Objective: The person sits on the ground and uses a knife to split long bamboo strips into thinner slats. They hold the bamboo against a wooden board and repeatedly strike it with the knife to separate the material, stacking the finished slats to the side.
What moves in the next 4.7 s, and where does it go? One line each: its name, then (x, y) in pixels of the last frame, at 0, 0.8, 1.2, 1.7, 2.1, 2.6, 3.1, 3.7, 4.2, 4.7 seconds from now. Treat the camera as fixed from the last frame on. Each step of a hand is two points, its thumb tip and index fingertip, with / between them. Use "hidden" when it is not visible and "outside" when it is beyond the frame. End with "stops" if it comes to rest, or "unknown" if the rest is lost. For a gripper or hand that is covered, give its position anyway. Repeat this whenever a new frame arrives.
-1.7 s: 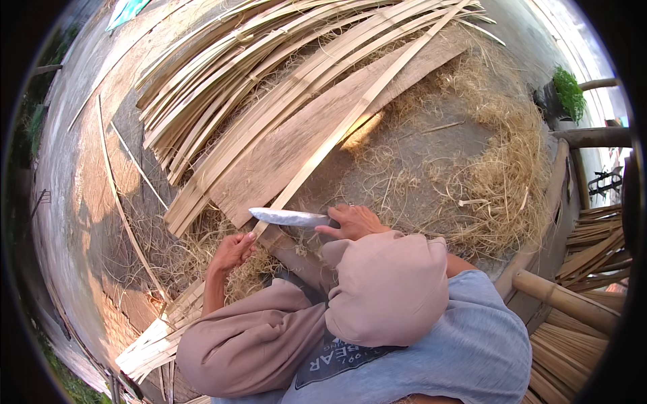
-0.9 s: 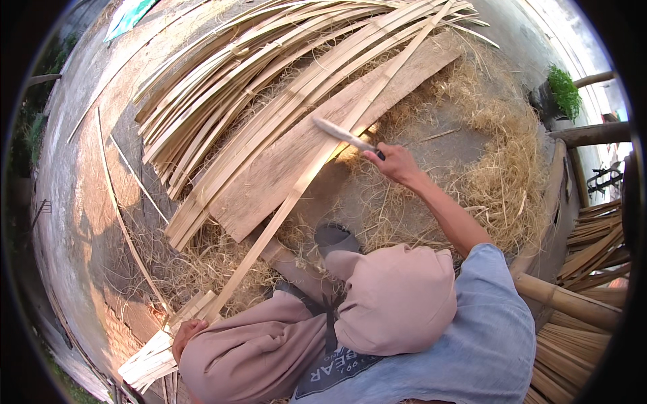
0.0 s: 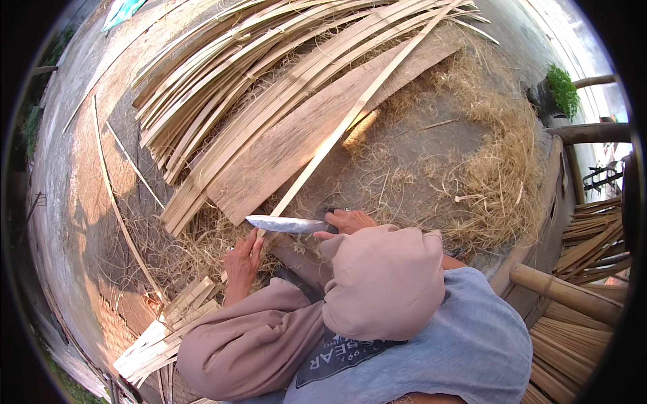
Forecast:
large knife with black handle: (303, 226) (419, 82) (283, 226) (356, 112) (350, 140) (418, 86) (408, 90) (352, 141) (345, 138) (396, 89)
long thin bamboo strip: (344, 125) (327, 141) (335, 126) (336, 126) (322, 148) (323, 146) (322, 145) (320, 159) (332, 138) (328, 130)
left hand: (260, 242)/(254, 231) (209, 299)/(204, 288) (250, 240)/(241, 252) (251, 247)/(244, 256) (223, 291)/(219, 294) (242, 255)/(237, 256) (241, 256)/(235, 255) (226, 279)/(220, 277) (238, 263)/(231, 252) (228, 267)/(226, 259)
right hand: (319, 226)/(337, 217) (418, 89)/(431, 110) (299, 228)/(318, 218) (364, 127)/(386, 140) (362, 152)/(382, 157) (409, 93)/(419, 113) (414, 100)/(434, 116) (365, 143)/(384, 153) (352, 156)/(368, 167) (397, 97)/(405, 116)

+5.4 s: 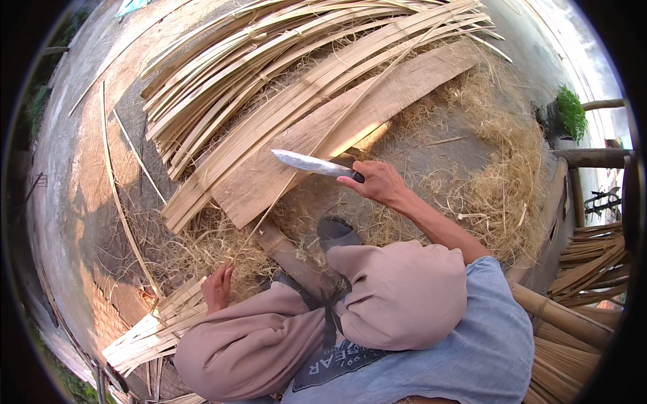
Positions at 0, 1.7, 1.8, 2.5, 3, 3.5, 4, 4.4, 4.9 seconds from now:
large knife with black handle: (327, 168) (313, 190) (335, 158) (385, 104) (382, 114) (331, 177) (327, 200) (366, 160) (414, 106)
long thin bamboo strip: (329, 133) (332, 127) (341, 118) (344, 133) (344, 126) (340, 134) (346, 137) (352, 136) (346, 132)
left hand: (228, 268)/(227, 265) (266, 233)/(263, 243) (268, 231)/(264, 240) (262, 253)/(258, 245) (269, 242)/(264, 232) (248, 257)/(245, 246) (259, 259)/(248, 246) (263, 254)/(255, 243) (257, 256)/(248, 245)
right hand: (341, 180)/(364, 176) (336, 191)/(356, 186) (349, 170)/(369, 168) (384, 114)/(399, 131) (384, 136)/(398, 154) (353, 173)/(373, 179) (349, 192)/(367, 191) (376, 164)/(391, 174) (410, 115)/(418, 136)

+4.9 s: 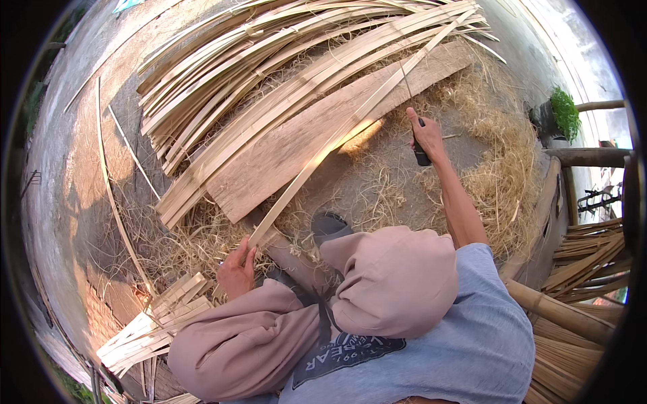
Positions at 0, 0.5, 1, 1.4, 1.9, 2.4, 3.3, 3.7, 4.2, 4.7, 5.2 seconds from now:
large knife with black handle: (411, 106) (358, 162) (348, 162) (370, 146) (298, 209) (337, 171) (314, 186) (294, 212) (313, 184) (281, 264) (328, 150)
long thin bamboo strip: (344, 129) (331, 131) (327, 139) (341, 121) (349, 116) (337, 125) (335, 126) (333, 129) (334, 129) (328, 125) (335, 122)
left hand: (252, 251)/(243, 239) (236, 255)/(227, 242) (242, 250)/(233, 236) (265, 210)/(254, 185) (355, 157)/(323, 133) (391, 137)/(357, 102) (362, 134)/(357, 101) (363, 131)/(357, 101) (365, 134)/(359, 101) (374, 128)/(356, 99) (357, 105)/(348, 104)
right hand: (407, 114)/(415, 135) (369, 162)/(376, 178) (346, 179)/(352, 194) (368, 155)/(367, 173) (318, 223)/(325, 229) (343, 196)/(345, 199) (329, 209)/(329, 204) (320, 219)/(321, 209) (307, 225)/(313, 226) (313, 220)/(318, 219) (335, 193)/(336, 197)

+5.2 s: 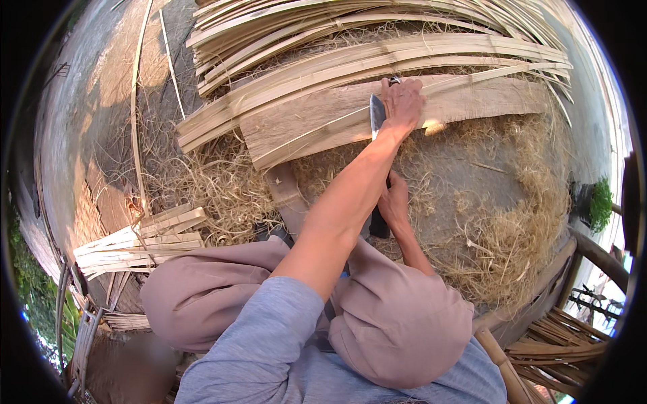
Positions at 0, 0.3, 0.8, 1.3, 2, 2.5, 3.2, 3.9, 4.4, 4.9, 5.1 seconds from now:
large knife with black handle: (378, 129) (366, 139) (322, 169) (339, 159) (357, 151) (304, 192) (386, 165) (413, 130) (375, 155) (434, 142) (406, 142)
long thin bamboo strip: (394, 103) (387, 105) (375, 109) (379, 108) (377, 117) (375, 117) (369, 116) (403, 106) (420, 112) (427, 116) (422, 109)
left hand: (424, 97)/(415, 92) (422, 101)/(414, 100) (426, 97)/(414, 97) (425, 93)/(413, 93) (424, 107)/(415, 93) (424, 107)/(414, 91) (404, 64)/(386, 64) (278, 168)/(271, 161) (322, 165)/(314, 161) (323, 165)/(318, 162) (311, 165)/(309, 160)
right hand: (370, 176)/(368, 180) (346, 190)/(349, 182) (329, 202)/(333, 193) (345, 197)/(344, 193) (350, 187)/(355, 182) (319, 207)/(323, 194) (380, 183)/(380, 182) (407, 152)/(421, 157) (367, 183)/(382, 189) (432, 164)/(430, 178) (404, 166)/(410, 180)

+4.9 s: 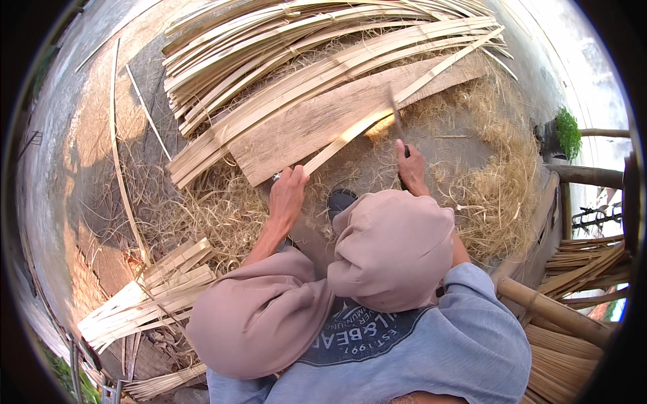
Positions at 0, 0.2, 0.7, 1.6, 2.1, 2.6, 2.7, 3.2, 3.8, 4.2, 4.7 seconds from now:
large knife with black handle: (398, 129) (375, 135) (347, 160) (350, 141) (356, 148) (351, 148) (410, 114) (330, 173) (416, 107) (431, 112) (452, 113)
long thin bamboo strip: (386, 108) (380, 104) (382, 111) (366, 113) (372, 107) (361, 116) (347, 132) (380, 111) (356, 124) (350, 131) (348, 140)
left hand: (310, 172)/(305, 172) (300, 175)/(296, 172) (298, 175)/(295, 177) (284, 185)/(276, 185) (288, 179)/(282, 177) (258, 204)/(259, 207) (237, 225)/(238, 229) (281, 189)/(273, 208) (242, 220)/(236, 232) (240, 220)/(233, 237) (241, 228)/(237, 214)
right hand: (402, 148)/(405, 161) (379, 154)/(388, 167) (361, 177)/(372, 177) (366, 159)/(378, 165) (361, 172)/(375, 173) (371, 154)/(387, 160) (410, 126)/(417, 142) (354, 169)/(367, 177) (413, 119)/(419, 139) (420, 122)/(425, 141) (432, 118)/(434, 137)

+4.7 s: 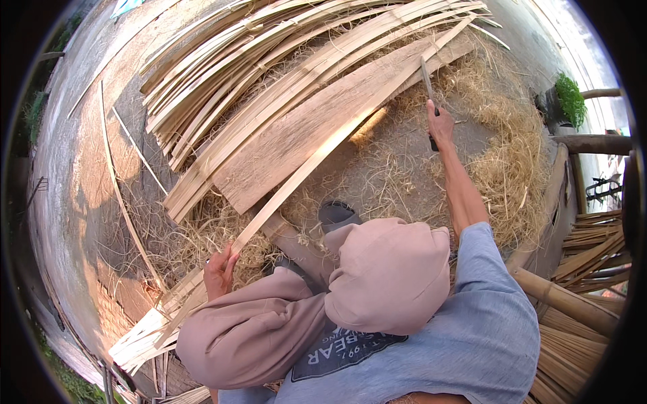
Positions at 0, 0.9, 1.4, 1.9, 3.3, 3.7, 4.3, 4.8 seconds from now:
large knife with black handle: (430, 96) (331, 153) (297, 196) (392, 84) (319, 172) (340, 149) (304, 197) (399, 93)
long thin bamboo strip: (327, 148) (314, 152) (308, 150) (311, 146) (318, 142) (319, 142) (313, 139) (309, 146)
left hand: (237, 257)/(230, 244) (230, 252)/(226, 244) (234, 252)/(225, 265) (237, 244)/(226, 230) (250, 238)/(243, 225) (249, 247)/(241, 235) (269, 217)/(260, 206) (242, 245)/(239, 240)
right hand: (409, 106)/(416, 126) (351, 159)/(366, 162) (316, 205)/(334, 199) (394, 95)/(402, 114) (355, 148)/(372, 159) (366, 141)/(380, 153) (333, 185)/(349, 187) (391, 111)/(400, 131)

